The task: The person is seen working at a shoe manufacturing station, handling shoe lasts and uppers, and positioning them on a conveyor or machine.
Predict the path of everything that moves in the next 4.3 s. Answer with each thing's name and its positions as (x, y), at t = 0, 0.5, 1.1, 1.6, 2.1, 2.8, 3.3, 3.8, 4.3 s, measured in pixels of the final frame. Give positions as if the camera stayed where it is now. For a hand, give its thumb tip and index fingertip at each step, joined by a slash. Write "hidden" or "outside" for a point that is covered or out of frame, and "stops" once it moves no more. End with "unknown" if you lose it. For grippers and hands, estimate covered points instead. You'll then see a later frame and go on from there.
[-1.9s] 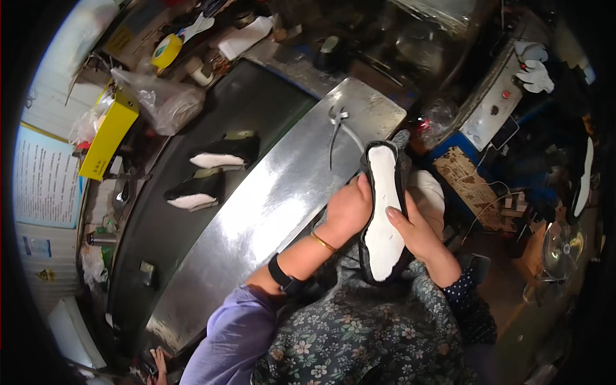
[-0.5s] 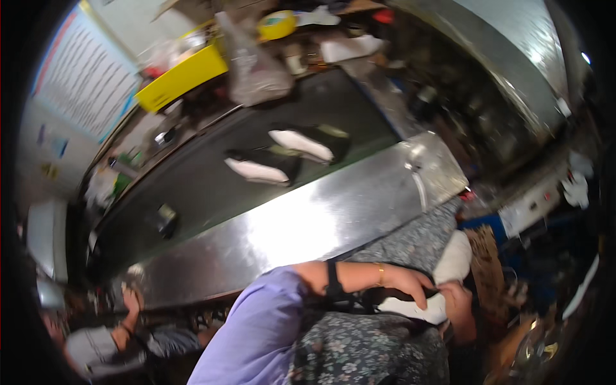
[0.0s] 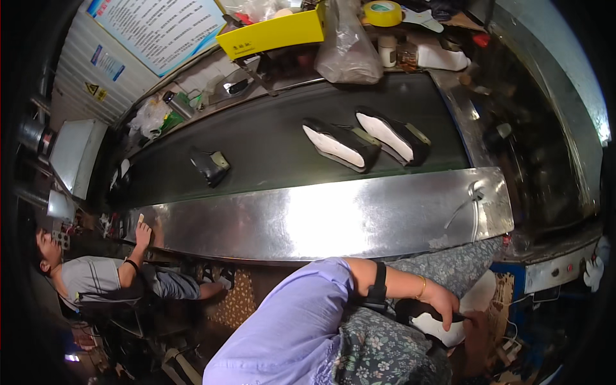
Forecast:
black shoe on green last with white insole: (433, 322) (429, 322) (437, 315) (436, 320) (435, 328) (435, 327) (435, 322) (441, 312) (416, 226)
metal lasting pliers: (472, 205) (472, 205) (464, 192) (490, 326) (468, 338) (489, 295) (502, 259) (451, 212) (451, 212)
left hand: (444, 331)/(450, 325) (443, 327)/(451, 317) (445, 321)/(457, 309) (444, 322)/(452, 312) (440, 329)/(461, 320) (457, 336)/(451, 325) (456, 328)/(454, 317) (400, 315)/(431, 289) (398, 214)/(414, 206)
right hand: (465, 325)/(465, 319) (463, 325)/(462, 315) (451, 210)/(459, 201) (474, 339)/(465, 347) (457, 350)/(457, 347) (468, 351)/(480, 336) (488, 269)/(491, 265) (474, 296)/(466, 301) (427, 251)/(415, 254)

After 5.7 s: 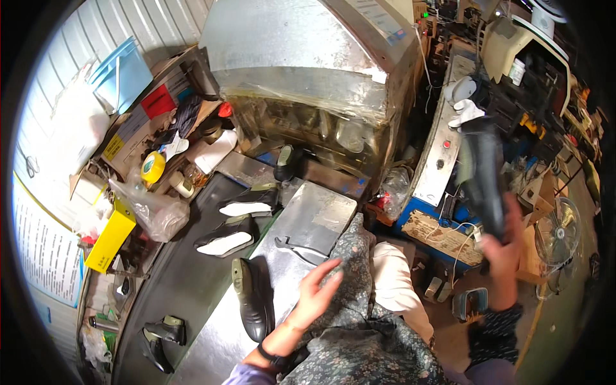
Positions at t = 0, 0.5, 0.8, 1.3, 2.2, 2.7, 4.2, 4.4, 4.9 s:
black shoe on green last with white insole: (252, 298) (252, 298) (248, 293) (261, 276) (541, 159) (540, 165) (333, 303) (336, 305) (385, 309)
black shoe on green last with white insole: (483, 178) (356, 320) (363, 252) (326, 157) stops
left hand: (337, 276)/(335, 258) (345, 325)/(346, 286) (258, 294)/(233, 281) (259, 282)/(260, 270) (303, 284)/(304, 279) (334, 290)/(337, 286) (344, 275)/(334, 246) (350, 275)/(338, 246) (374, 318)/(385, 301)
right hand: (483, 241)/(508, 197) (387, 308)/(372, 294) (396, 250)/(385, 243) (288, 286)/(288, 259) (537, 191)/(545, 161) (522, 209)/(537, 180) (332, 254)/(321, 248) (349, 249)/(340, 243) (453, 289)/(444, 280)

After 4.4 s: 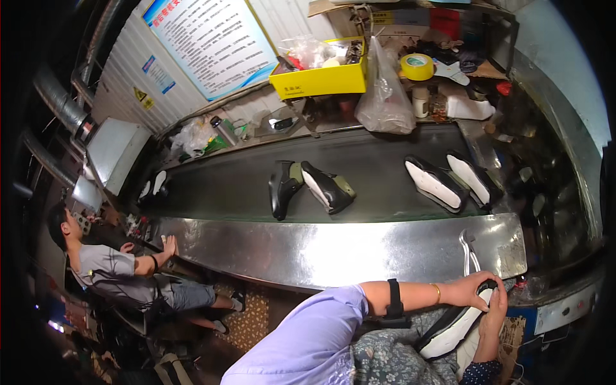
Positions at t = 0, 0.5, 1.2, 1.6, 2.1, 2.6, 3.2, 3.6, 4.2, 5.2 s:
black shoe on green last with white insole: (456, 322) (475, 362) (541, 230) (540, 224) stops
black shoe on green last with white insole: (436, 184) (436, 184) (436, 184) (439, 189) (466, 215) (472, 331) (461, 330) (462, 324) (464, 326) (444, 334)
left hand: (483, 312)/(498, 284) (462, 359)/(476, 356) (413, 237)/(420, 218) (425, 195)/(423, 170) (454, 227)/(437, 212) (479, 311)/(499, 285) (472, 312)/(476, 290) (492, 306)/(495, 289) (476, 299)/(493, 284) (516, 322)/(518, 324)
right hand: (496, 293)/(495, 281) outside/(490, 382) (530, 235)/(545, 232) (498, 347)/(499, 344) (509, 311)/(521, 296) (488, 303)/(496, 298) (478, 297)/(486, 281) (478, 293)/(482, 287) (473, 333)/(469, 328) (474, 322)/(468, 318)

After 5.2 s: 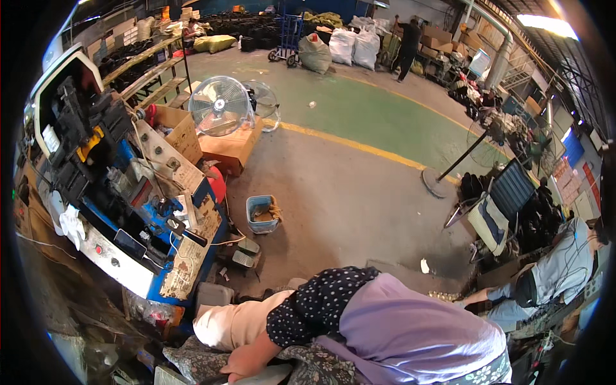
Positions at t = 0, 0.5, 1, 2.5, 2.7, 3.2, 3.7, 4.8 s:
black shoe on green last with white insole: (262, 375) outside outside outside outside (209, 366) (129, 349) (126, 364)
left hand: (178, 339)/(174, 326) outside outside outside/(202, 384) outside (250, 366)/(230, 353) outside outside
right hand: (231, 381)/(233, 375) outside/(224, 376) outside/(214, 378) (205, 384)/outside outside (218, 298)/(221, 301) (149, 335)/(137, 326) outside

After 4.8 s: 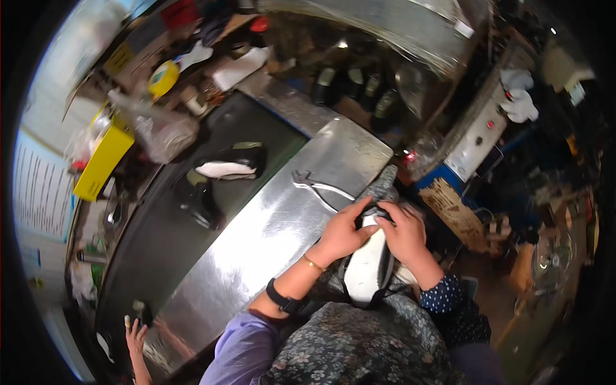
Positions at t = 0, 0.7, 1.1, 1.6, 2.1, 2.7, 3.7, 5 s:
black shoe on green last with white insole: (369, 258) (369, 257) (364, 254) (370, 252) (370, 263) (378, 271) (363, 256) (361, 264)
left hand: (375, 224)/(368, 198) (375, 196)/(366, 199) (372, 202)/(365, 199) (378, 207)/(374, 185) (376, 223)/(373, 202) (379, 234)/(374, 213) (351, 206)/(368, 206) (380, 228)/(385, 216)
right hand: (383, 218)/(386, 202) (401, 182)/(400, 180) (391, 187)/(388, 179) (389, 185)/(389, 183) (408, 244)/(403, 241) (381, 255)/(385, 244) (368, 263)/(387, 239) (378, 240)/(381, 215)

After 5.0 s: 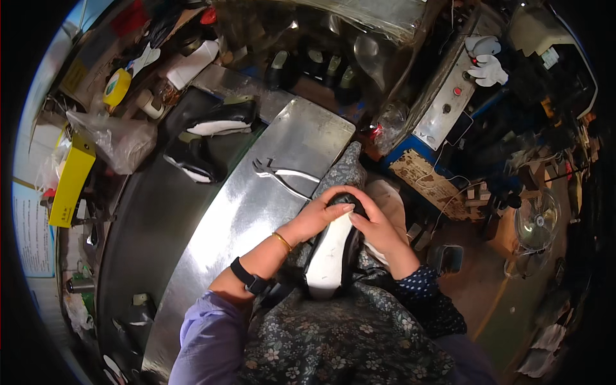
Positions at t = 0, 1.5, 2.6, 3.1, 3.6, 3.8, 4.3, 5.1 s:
black shoe on green last with white insole: (333, 245) (299, 77) stops
black shoe on green last with white insole: (222, 118) (239, 116) (336, 235) (331, 235) (334, 235) (332, 231) (329, 236) (336, 245)
left hand: (348, 204)/(352, 190) (223, 115)/(228, 109) (344, 198)/(340, 186) (313, 181)/(312, 184) (325, 178)/(321, 183) (339, 201)/(329, 171) (335, 206)/(326, 177) (339, 215)/(334, 192)
right hand: (348, 216)/(347, 190) (412, 250)/(412, 246) (351, 188)/(353, 179) (337, 194)/(335, 179) (341, 193)/(340, 178) (343, 190)/(342, 176) (344, 210)/(344, 196) (347, 239)/(350, 228)

